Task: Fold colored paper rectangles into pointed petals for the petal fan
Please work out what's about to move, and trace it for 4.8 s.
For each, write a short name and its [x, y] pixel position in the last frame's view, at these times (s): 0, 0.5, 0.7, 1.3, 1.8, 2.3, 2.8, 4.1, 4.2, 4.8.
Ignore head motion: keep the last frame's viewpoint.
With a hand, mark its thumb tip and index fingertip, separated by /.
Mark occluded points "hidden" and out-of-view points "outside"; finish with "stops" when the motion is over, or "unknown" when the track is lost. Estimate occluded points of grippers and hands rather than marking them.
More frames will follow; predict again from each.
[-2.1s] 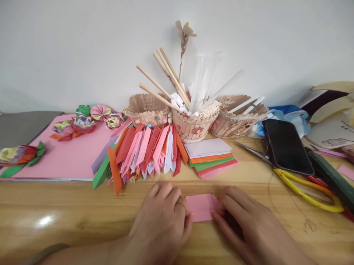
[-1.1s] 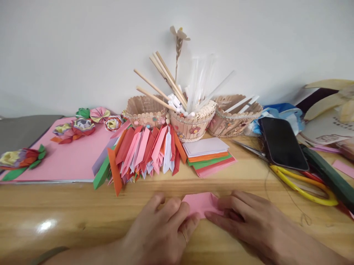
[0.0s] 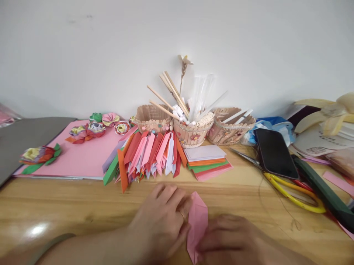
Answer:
pink folding paper: [197, 225] [200, 218] [200, 211] [197, 209] [197, 209] [197, 207] [197, 206] [202, 205] [202, 205] [199, 213]
left hand: [190, 219]/[194, 198] [197, 226]/[191, 224] [192, 215]/[190, 217] [184, 212]/[182, 219] [188, 211]/[185, 218] [184, 207]/[181, 212] [182, 205]/[180, 213] [187, 227]/[194, 216] [189, 228]/[194, 218] [191, 221]/[189, 223]
right hand: [218, 256]/[196, 255] [222, 222]/[206, 208] [223, 218]/[212, 215] [217, 214]/[211, 216] [216, 213]/[212, 219] [213, 206]/[213, 217] [212, 204]/[214, 214] [233, 215]/[216, 195] [232, 214]/[216, 198] [225, 222]/[203, 215]

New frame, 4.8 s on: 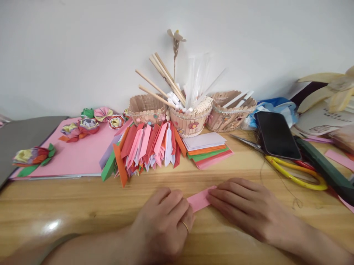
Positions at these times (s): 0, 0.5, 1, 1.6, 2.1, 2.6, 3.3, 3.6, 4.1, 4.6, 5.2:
pink folding paper: [201, 200] [200, 198] [204, 196] [203, 196] [203, 201] [140, 155] hidden hidden hidden hidden hidden
pale lavender folding paper: [204, 141] [204, 141] [204, 141] [204, 141] [204, 141] [204, 141] [200, 142] [204, 139] [211, 202] [203, 212] [203, 204]
left hand: [194, 208]/[192, 210] [191, 197]/[187, 204] [199, 198]/[201, 196] [182, 210]/[190, 202] [180, 203]/[178, 215] [130, 151]/[133, 163] [158, 178]/[159, 175] [172, 197]/[170, 190] [206, 225]/[205, 214] [194, 228]/[188, 236] [178, 207]/[185, 209]
right hand: [228, 207]/[206, 202] [211, 191]/[209, 195] [206, 190]/[209, 192] [217, 183]/[217, 190] [223, 182]/[220, 188] [221, 182]/[218, 188] [209, 155]/[204, 144] [210, 158]/[206, 148] [236, 223]/[217, 210] [228, 230]/[217, 228] [217, 194]/[217, 195]

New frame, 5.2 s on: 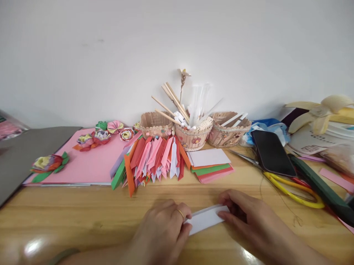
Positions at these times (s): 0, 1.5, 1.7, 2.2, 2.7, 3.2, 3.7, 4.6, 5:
pale lavender folding paper: [206, 219] [208, 216] [205, 215] [208, 215] [204, 219] [201, 221] [204, 220] [219, 218] [226, 223]
left hand: [181, 219]/[189, 222] [190, 220]/[205, 215] [195, 223]/[207, 215] [197, 242]/[204, 225] [177, 249]/[186, 230] [177, 246]/[186, 231] [176, 242]/[187, 230] [211, 232]/[209, 209] [209, 225]/[211, 206]
right hand: [219, 209]/[219, 210] [232, 208]/[220, 203] [225, 259]/[209, 216] outside/[208, 220] outside/[215, 222] outside/[194, 230] [242, 236]/[225, 211] [226, 215]/[218, 212] [225, 229]/[214, 211]

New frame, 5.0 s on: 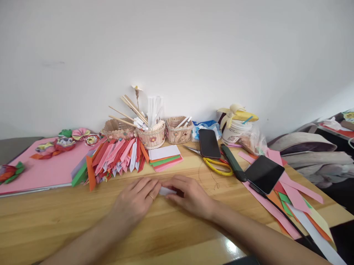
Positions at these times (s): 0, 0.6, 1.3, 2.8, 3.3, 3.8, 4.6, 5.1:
pale lavender folding paper: [165, 191] [159, 195] [152, 194] [164, 183] stops
left hand: [151, 193]/[159, 184] [148, 199]/[157, 187] [148, 194]/[150, 193] [148, 203]/[154, 204] [146, 207]/[155, 205] [145, 203]/[154, 206] [152, 198]/[158, 201] [157, 200]/[154, 205]
right hand: [167, 197]/[160, 186] [166, 207]/[155, 191] [163, 209]/[153, 199] [166, 189]/[167, 195] [166, 191]/[163, 194] [165, 194]/[164, 201] [167, 190]/[168, 197] [165, 189]/[166, 197]

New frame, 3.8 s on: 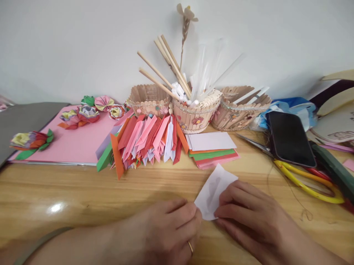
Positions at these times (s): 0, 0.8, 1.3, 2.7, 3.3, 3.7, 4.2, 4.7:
pale lavender folding paper: [215, 192] [213, 190] [213, 191] [217, 234] [217, 238] [217, 240] [217, 239] [213, 240]
left hand: [197, 236]/[201, 225] [204, 222]/[206, 220] [205, 219]/[199, 222] [194, 221]/[200, 202] [195, 211]/[198, 203] [194, 210]/[202, 201] [196, 212]/[197, 206] [197, 212]/[201, 205]
right hand: [219, 215]/[217, 224] [219, 204]/[223, 220] [216, 203]/[220, 218] [219, 199]/[223, 211] [213, 198]/[206, 198] [220, 217]/[205, 204] [217, 216]/[204, 206] [219, 201]/[199, 198]

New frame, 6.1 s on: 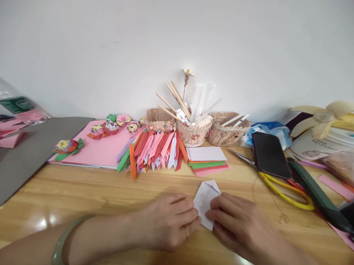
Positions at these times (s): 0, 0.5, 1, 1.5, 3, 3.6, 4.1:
pale lavender folding paper: [206, 203] [204, 201] [203, 200] [203, 199] [210, 233] stops
left hand: [196, 224]/[197, 221] [195, 224]/[195, 228] [194, 225]/[192, 232] [197, 228]/[196, 225] [194, 216]/[201, 211] [193, 216]/[202, 209] [193, 214]/[200, 208]
right hand: [215, 217]/[208, 221] [210, 213]/[211, 222] [210, 210]/[214, 221] [214, 209]/[213, 215] [213, 209]/[204, 209] [215, 218]/[204, 215] [214, 215]/[205, 216]

